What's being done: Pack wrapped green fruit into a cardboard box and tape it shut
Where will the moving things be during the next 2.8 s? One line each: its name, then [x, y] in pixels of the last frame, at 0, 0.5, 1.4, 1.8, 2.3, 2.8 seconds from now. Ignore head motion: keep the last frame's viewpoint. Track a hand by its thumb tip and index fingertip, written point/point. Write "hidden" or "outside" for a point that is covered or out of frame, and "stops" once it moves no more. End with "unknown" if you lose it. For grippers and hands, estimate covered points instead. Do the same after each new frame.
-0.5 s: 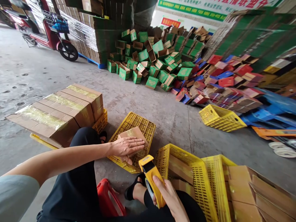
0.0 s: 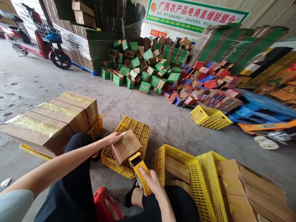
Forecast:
yellow tape dispenser: [141, 174] [142, 163] [127, 146] [131, 148] [131, 149] [133, 152]
small brown cardboard box: [126, 147] [126, 149] [126, 152] [127, 153] stops
right hand: [140, 166]/[141, 176] [139, 159]/[143, 166] [125, 141]/[127, 148] [128, 145]/[131, 151] [128, 145]/[131, 151] [131, 147]/[133, 155]

